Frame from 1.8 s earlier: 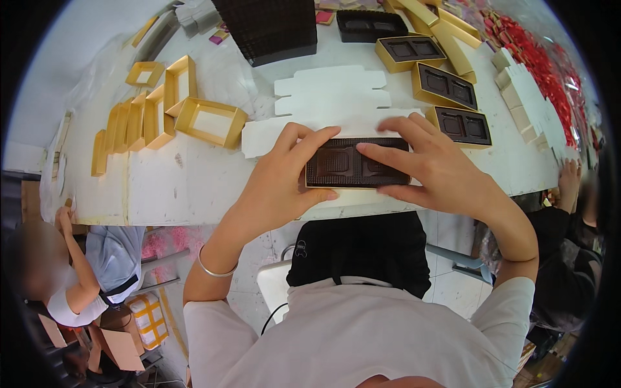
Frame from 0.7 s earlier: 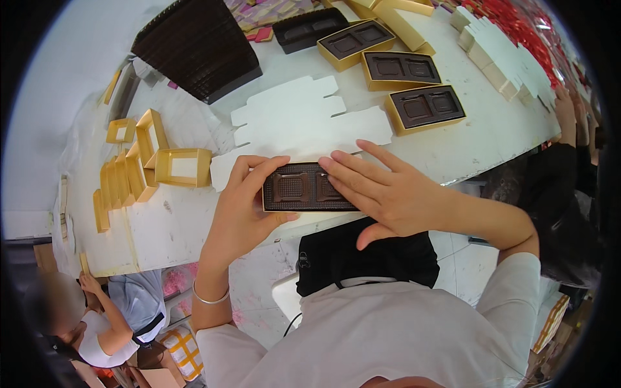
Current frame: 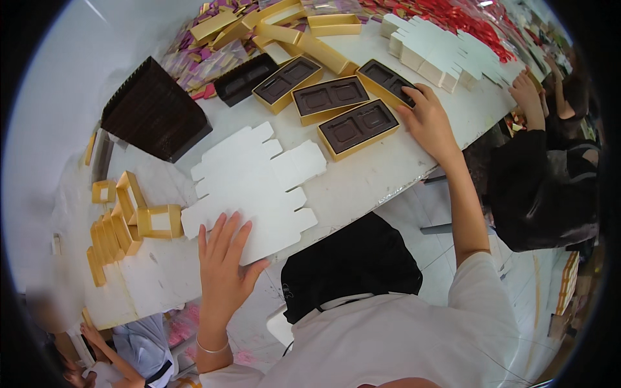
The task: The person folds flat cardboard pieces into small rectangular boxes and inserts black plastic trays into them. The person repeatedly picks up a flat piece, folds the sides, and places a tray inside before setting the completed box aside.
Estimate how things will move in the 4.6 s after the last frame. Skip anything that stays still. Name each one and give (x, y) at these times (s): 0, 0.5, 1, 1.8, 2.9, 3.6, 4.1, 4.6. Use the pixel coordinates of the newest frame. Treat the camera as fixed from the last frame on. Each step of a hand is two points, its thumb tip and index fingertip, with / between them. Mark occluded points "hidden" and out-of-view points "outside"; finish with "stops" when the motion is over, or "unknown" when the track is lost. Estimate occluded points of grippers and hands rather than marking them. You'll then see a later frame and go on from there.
gold cardboard box: (252, 192) (255, 193) (254, 192) (255, 181) (272, 212) (271, 214) (259, 225) (269, 225)
left hand: (265, 261)/(248, 224) (256, 256)/(246, 229) (248, 220)/(241, 218) (239, 198)/(227, 177) (262, 196)/(273, 173) (256, 208)/(264, 187) (238, 240)/(250, 228) (278, 264)/(269, 259)
right hand: (400, 106)/(407, 88) (312, 240)/(290, 210) (284, 187)/(287, 183) (276, 185)/(281, 183) (285, 240)/(272, 226) (285, 226)/(273, 226) (291, 262)/(280, 249) (299, 250)/(304, 240)

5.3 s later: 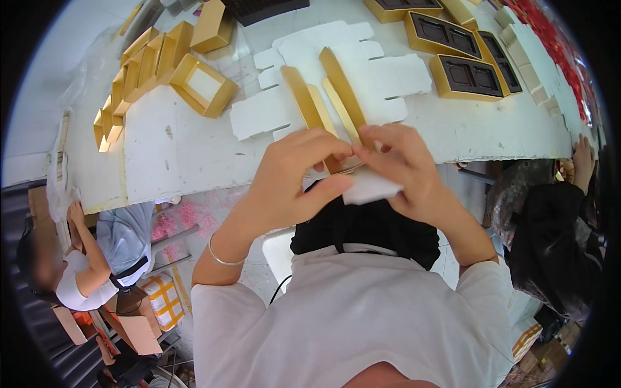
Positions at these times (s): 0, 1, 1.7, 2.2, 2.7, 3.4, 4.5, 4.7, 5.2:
gold cardboard box: (331, 121) (330, 111) (335, 108) (340, 104) (322, 107) (314, 109) (314, 109) (308, 111) (310, 121)
left hand: (355, 182)/(350, 155) (342, 168)/(338, 150) (324, 166)/(321, 158) (288, 134)/(291, 120) (320, 178)/(321, 154) (336, 162)/(332, 158) (330, 160)/(319, 135) (272, 95)/(259, 60) (267, 113)/(277, 80)
right hand: (379, 172)/(354, 150) (360, 169)/(357, 162) (366, 159)/(371, 151) (398, 126)/(402, 112) (378, 143)/(364, 133) (379, 174)/(352, 159) (362, 152)/(356, 153) (372, 140)/(364, 140) (345, 165)/(351, 155)

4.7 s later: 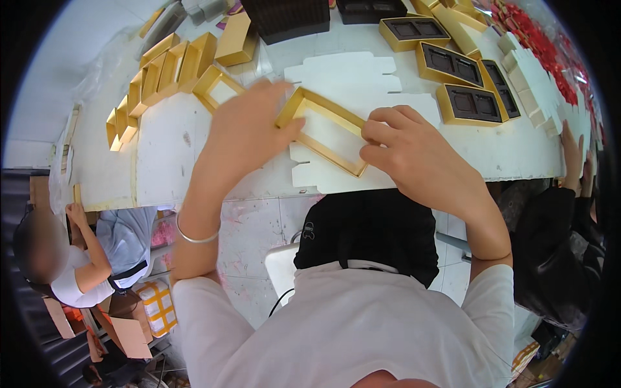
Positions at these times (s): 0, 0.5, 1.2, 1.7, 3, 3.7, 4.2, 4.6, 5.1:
gold cardboard box: (327, 131) (328, 140) (346, 145) (353, 143) (358, 152) (353, 157) (488, 137) (486, 114) (486, 114)
black plastic tray: hidden (377, 5) (365, 7) (413, 27) (359, 149) (355, 154) (494, 134) (491, 112) (491, 112)
left hand: (294, 113)/(285, 79) (287, 129)/(298, 99) (331, 184)/(305, 117) (336, 183)/(309, 111) (328, 180)/(337, 120) (321, 183)/(317, 118) (338, 197)/(338, 152) (328, 179)/(328, 161) (340, 156)/(338, 140)
right hand: (383, 161)/(377, 161) (357, 183)/(364, 174) (389, 15)/(388, 11) (448, 37)/(415, 29) (411, 166)/(397, 150) (381, 206)/(384, 161) (505, 164)/(506, 145) (404, 191)/(405, 155) (387, 155)/(382, 137)

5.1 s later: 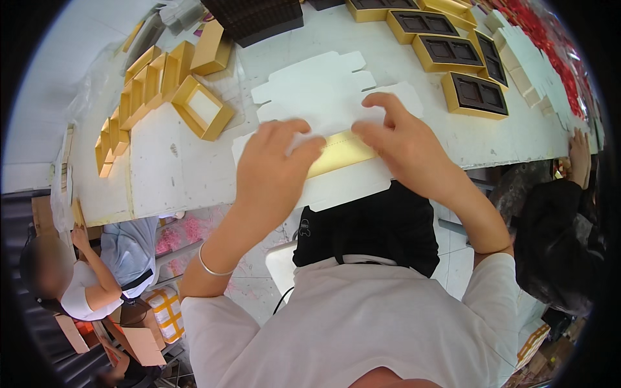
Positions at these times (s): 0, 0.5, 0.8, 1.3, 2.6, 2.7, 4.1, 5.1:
gold cardboard box: (325, 118) (325, 115) (324, 97) (322, 157) (347, 155) (346, 156) (328, 135) (332, 133)
left hand: (319, 154)/(315, 138) (315, 154)/(316, 144) (308, 149)/(296, 126) (289, 122)/(292, 97) (325, 142)/(343, 122) (317, 151)/(339, 125) (340, 192)/(339, 182) (342, 186)/(338, 180)
right hand: (369, 149)/(362, 130) (364, 151)/(355, 134) (348, 125)/(355, 116) (384, 209)/(377, 185) (329, 186)/(337, 175) (336, 188)/(339, 179) (371, 202)/(350, 184) (351, 188)/(351, 179)

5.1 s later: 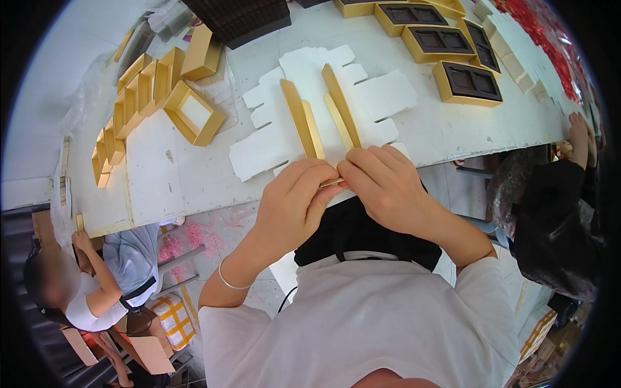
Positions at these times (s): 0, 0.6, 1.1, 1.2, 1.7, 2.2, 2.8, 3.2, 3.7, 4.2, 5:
gold cardboard box: (325, 128) (341, 138) (337, 130) (336, 128) (311, 134) (313, 118) (313, 129) (307, 125) (304, 132) (342, 136) (342, 127)
left hand: (338, 180)/(333, 175) (328, 203)/(304, 186) (284, 175)/(263, 131) (281, 168)/(267, 127) (290, 186)/(286, 176) (322, 172)/(320, 154) (340, 190)/(337, 161) (324, 165)/(312, 142) (314, 190)/(313, 125) (323, 174)/(302, 112) (328, 170)/(296, 108)
right hand: (347, 183)/(346, 174) (366, 170)/(361, 153) (377, 142)/(376, 129) (375, 148)/(380, 138) (370, 181)/(354, 164) (347, 160)/(351, 151) (357, 190)/(351, 174) (339, 172)/(331, 158) (357, 169)/(352, 169) (330, 124)/(329, 115) outside

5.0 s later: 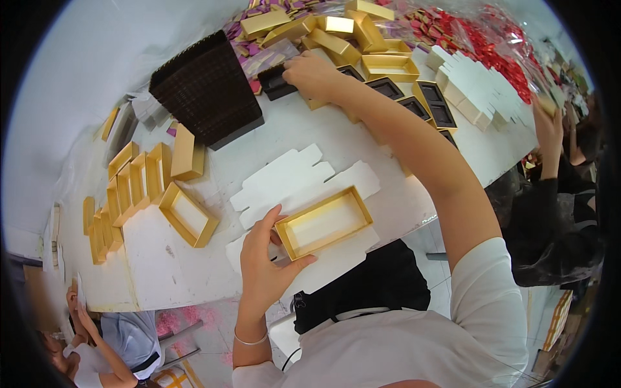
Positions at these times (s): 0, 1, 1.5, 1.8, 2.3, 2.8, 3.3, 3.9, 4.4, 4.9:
gold cardboard box: (323, 223) (336, 226) (337, 231) (337, 235) (323, 231) (443, 199) (424, 163) stops
black plastic tray: (284, 78) (334, 228) (335, 233) (337, 236) (327, 230) (447, 193) (428, 161) stops
left hand: (315, 257)/(281, 209) (325, 260)/(301, 209) (319, 260)/(308, 212) (315, 260)/(309, 211) (307, 260)/(292, 211) (318, 291)/(309, 254) (300, 277)/(306, 258) (292, 263)/(287, 249) (308, 281)/(297, 253) (306, 260)/(298, 247)
right hand: (297, 84)/(299, 81) (335, 229)/(317, 196) (375, 255)/(339, 228) (396, 230)/(371, 223) (367, 275)/(352, 234) (465, 214)/(463, 203) (432, 199)/(434, 176) (345, 232)/(345, 220) (355, 246)/(338, 239) (342, 242)/(343, 237)

